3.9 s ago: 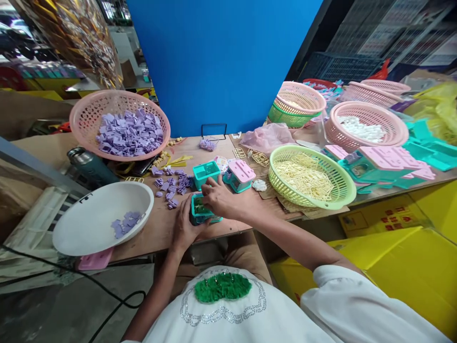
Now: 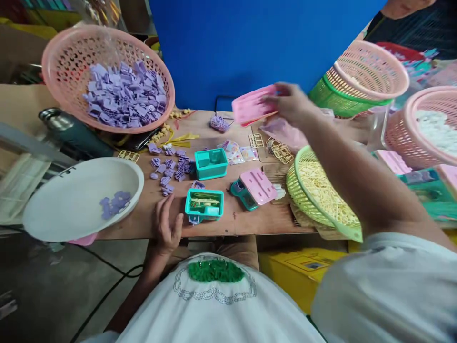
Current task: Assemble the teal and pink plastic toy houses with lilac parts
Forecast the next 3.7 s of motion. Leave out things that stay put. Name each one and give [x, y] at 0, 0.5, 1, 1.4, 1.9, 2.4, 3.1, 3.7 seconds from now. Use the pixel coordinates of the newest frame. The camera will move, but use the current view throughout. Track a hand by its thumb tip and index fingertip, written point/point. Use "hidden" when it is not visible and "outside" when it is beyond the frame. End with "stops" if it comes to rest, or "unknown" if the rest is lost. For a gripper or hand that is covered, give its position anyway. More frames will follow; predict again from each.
teal toy house body with yellow parts inside: [204, 205] [204, 205] [204, 205] [204, 205] [205, 207] [202, 205] [195, 213] [203, 204]
pink toy house roof: [255, 103] [196, 128] [202, 133] [203, 136] [193, 204] [190, 197] [190, 216] [212, 195]
pink toy house roof: [256, 111] [198, 134] [203, 140] [206, 138] stops
left hand: [179, 214]/[174, 195] [173, 215]/[168, 196] [173, 211]/[169, 196] [168, 210]/[164, 193] [195, 210]/[187, 186] [193, 218]/[187, 190] [175, 207]/[185, 191] [199, 223]/[187, 186]
right hand: [264, 98]/[260, 97] [199, 127]/[202, 124] [208, 119]/[205, 119] [206, 111]/[199, 115] [194, 185]/[205, 173] [197, 184]/[203, 179] [188, 214]/[186, 191] [223, 194]/[220, 172]

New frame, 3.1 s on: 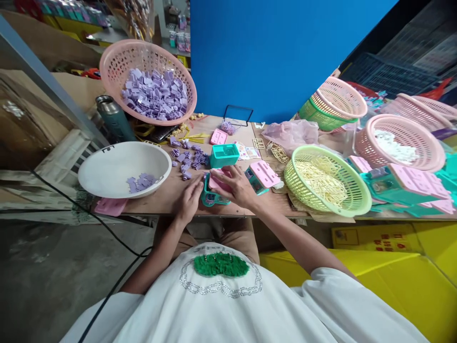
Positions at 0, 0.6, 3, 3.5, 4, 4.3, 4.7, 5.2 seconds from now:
teal toy house body with yellow parts inside: [213, 193] [219, 188] outside [424, 169] [428, 169] stops
pink toy house roof: [220, 184] [247, 164] outside outside stops
empty teal toy house body: [224, 155] [224, 155] [224, 155] [224, 155] [224, 155] [223, 156] [217, 182] [216, 194]
left hand: [204, 181]/[207, 173] [219, 199]/[208, 169] unknown
right hand: [213, 188]/[210, 171] [247, 167]/[242, 154] outside [445, 155]/outside [303, 164]/[306, 146] [230, 161]/[227, 142] [234, 187]/[230, 160] [223, 208]/[222, 178]

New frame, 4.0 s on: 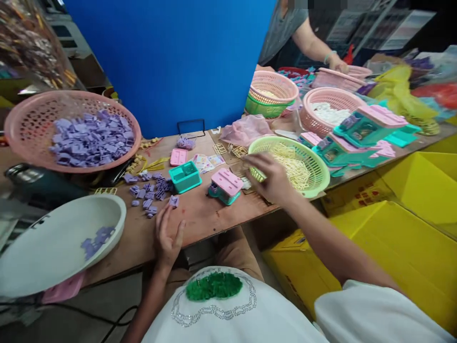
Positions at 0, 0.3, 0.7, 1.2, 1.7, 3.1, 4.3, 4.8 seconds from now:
empty teal toy house body: [186, 177] [183, 179] [173, 216] [182, 225] [183, 220] [176, 229] [185, 220] [182, 221]
right hand: [248, 170]/[244, 152] [192, 182]/[182, 165] [189, 218]/[178, 191] [192, 240]/[185, 205] [195, 230]/[181, 204] [106, 229]/[104, 231] [172, 221]/[181, 217] [180, 217]/[181, 219]

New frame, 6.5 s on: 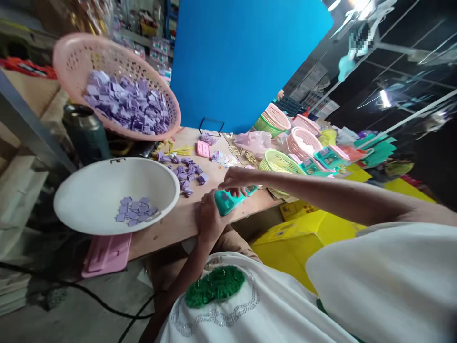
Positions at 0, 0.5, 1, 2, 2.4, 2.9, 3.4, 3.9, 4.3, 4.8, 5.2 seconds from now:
empty teal toy house body: [229, 199] [223, 198] [231, 194] [243, 198] [229, 199] [240, 204] [243, 200] [240, 199] stops
lilac bay window part: [202, 178] [202, 178] [204, 180] [226, 187] [245, 186] [246, 199] [251, 204] [251, 200] [249, 201] [248, 203] [245, 204]
left hand: [233, 205]/[218, 189] [224, 211]/[209, 187] [225, 201]/[205, 183] [226, 190]/[215, 180] [224, 201]/[214, 200] [243, 211]/[232, 214] [248, 213]/[240, 216] stops
right hand: [219, 192]/[230, 193] [225, 170]/[225, 174] [209, 172]/[208, 174] [240, 191]/[223, 185] [253, 190]/[242, 185] [252, 203]/[247, 195] [257, 206]/[252, 199] [257, 201]/[252, 194] [254, 204]/[250, 195] [254, 206]/[249, 198] [251, 207]/[246, 199]

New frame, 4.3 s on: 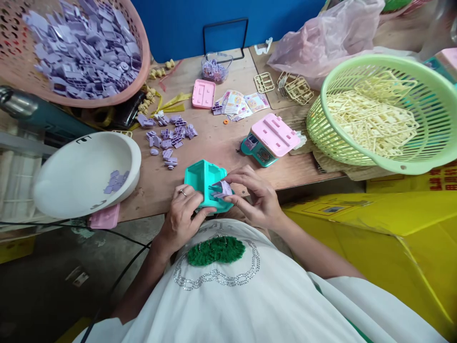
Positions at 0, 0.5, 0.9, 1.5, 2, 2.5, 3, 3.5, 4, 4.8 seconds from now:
empty teal toy house body: [206, 185] [206, 185] [206, 184] [206, 187] [208, 192] [208, 192] [205, 192] [204, 195] [199, 198] [198, 192]
lilac bay window part: [223, 190] [222, 192] [220, 192] [231, 194] [232, 198] [231, 198] [227, 197] [218, 200] [215, 206] [221, 198]
left hand: [215, 206]/[203, 212] [215, 205]/[204, 212] [214, 205]/[203, 213] [228, 207]/[219, 215] [234, 212]/[221, 219] [234, 211]/[221, 217] [227, 211]/[215, 215] [218, 216]/[205, 220] [214, 223]/[198, 223] [221, 209]/[210, 215]
right hand: [223, 198]/[220, 184] [223, 201]/[219, 187] [221, 200]/[216, 187] [231, 204]/[224, 189] [233, 208]/[225, 195] [233, 209]/[226, 197] [230, 205]/[223, 195] [223, 206]/[216, 197] [220, 215]/[212, 202] [222, 207]/[215, 196]

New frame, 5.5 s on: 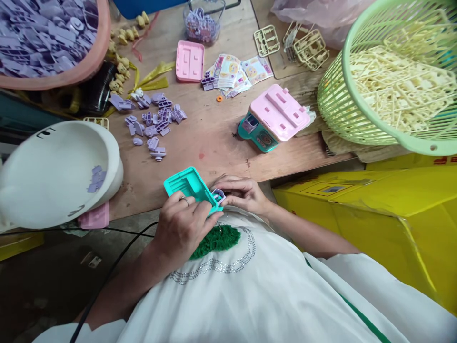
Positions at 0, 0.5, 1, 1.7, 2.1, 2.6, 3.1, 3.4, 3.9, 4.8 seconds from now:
empty teal toy house body: [191, 191] [190, 191] [186, 195] stops
lilac bay window part: [218, 195] [218, 195] [205, 197] [205, 194] [201, 203] [201, 205] [201, 203] [202, 201] [203, 204] [211, 202]
left hand: [220, 207]/[205, 219] [221, 208]/[204, 219] [205, 211]/[187, 223] [205, 210]/[184, 221] [196, 219]/[183, 225] [195, 223]/[188, 225] [197, 221]/[189, 224] [197, 220]/[189, 223] [202, 218]/[187, 228] [209, 211]/[195, 226]
right hand: [220, 206]/[211, 191] [220, 206]/[210, 193] [208, 206]/[201, 193] [206, 203]/[201, 190] [207, 212]/[202, 198] [206, 216]/[200, 201] [203, 211]/[200, 198] [203, 209]/[200, 197] [207, 219]/[199, 201] [212, 216]/[205, 201]

